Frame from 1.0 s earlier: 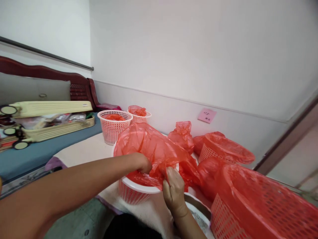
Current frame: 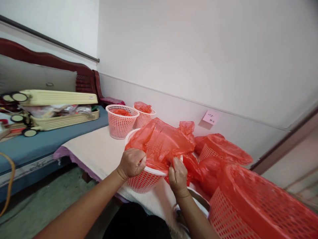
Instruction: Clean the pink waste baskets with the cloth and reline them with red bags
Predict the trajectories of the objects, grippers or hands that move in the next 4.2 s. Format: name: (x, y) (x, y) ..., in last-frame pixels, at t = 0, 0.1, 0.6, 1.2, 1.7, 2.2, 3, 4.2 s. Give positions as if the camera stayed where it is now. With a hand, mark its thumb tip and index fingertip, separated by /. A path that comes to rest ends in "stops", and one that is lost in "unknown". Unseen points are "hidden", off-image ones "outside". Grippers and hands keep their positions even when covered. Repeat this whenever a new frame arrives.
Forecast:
left hand: (144, 157)/(144, 162) (144, 157)/(144, 162) (144, 157)/(145, 160) (146, 171)/(144, 163) (144, 163)/(137, 166) (143, 167)/(145, 166) (142, 169)/(143, 165) (139, 168)/(138, 171)
right hand: (173, 165)/(168, 166) (173, 165)/(168, 167) (173, 165)/(167, 162) (173, 161)/(173, 155) (177, 164)/(175, 157) (174, 168)/(176, 159) (176, 173)/(179, 161) (183, 175)/(181, 166)

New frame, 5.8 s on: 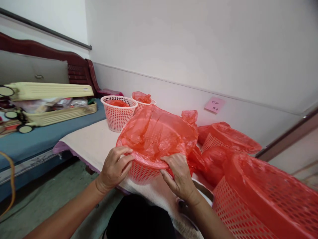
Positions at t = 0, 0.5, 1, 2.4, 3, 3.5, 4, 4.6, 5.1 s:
pink perforated waste basket: (150, 157) (149, 153) (149, 152) (154, 164) (158, 163) (157, 165) (164, 176) (164, 186) (166, 181)
red plastic bin bag: (158, 137) (156, 137) (154, 139) (159, 159) (162, 160) (161, 160) (172, 166) (175, 181) (173, 186)
left hand: (128, 159)/(135, 156) (128, 163)/(130, 160) (140, 160)/(140, 161) (137, 196)/(140, 197) (120, 194)/(122, 195) (112, 155)/(119, 148) (133, 163)/(130, 153) (140, 187)/(131, 175) (139, 187)/(131, 184)
right hand: (162, 169)/(161, 160) (163, 168)/(161, 160) (161, 169)/(160, 161) (171, 197)/(166, 195) (171, 199)/(168, 196) (173, 198)/(171, 198) (176, 197)/(171, 180) (154, 152)/(151, 145) (145, 159)/(141, 153)

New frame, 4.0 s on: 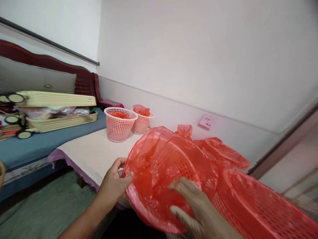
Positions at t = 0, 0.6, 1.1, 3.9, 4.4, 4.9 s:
pink perforated waste basket: (162, 186) (162, 195) (164, 190) hidden (175, 207) (173, 201)
red plastic bin bag: (169, 177) (172, 192) (169, 197) (168, 203) (177, 201) (174, 198)
left hand: (135, 172)/(132, 163) (141, 195)/(133, 184) (141, 194)/(133, 192) unknown
right hand: (172, 205)/(168, 189) (152, 163)/(150, 157) (144, 171)/(140, 164) (152, 185)/(149, 186) (173, 149)/(168, 143) (171, 148)/(170, 145)

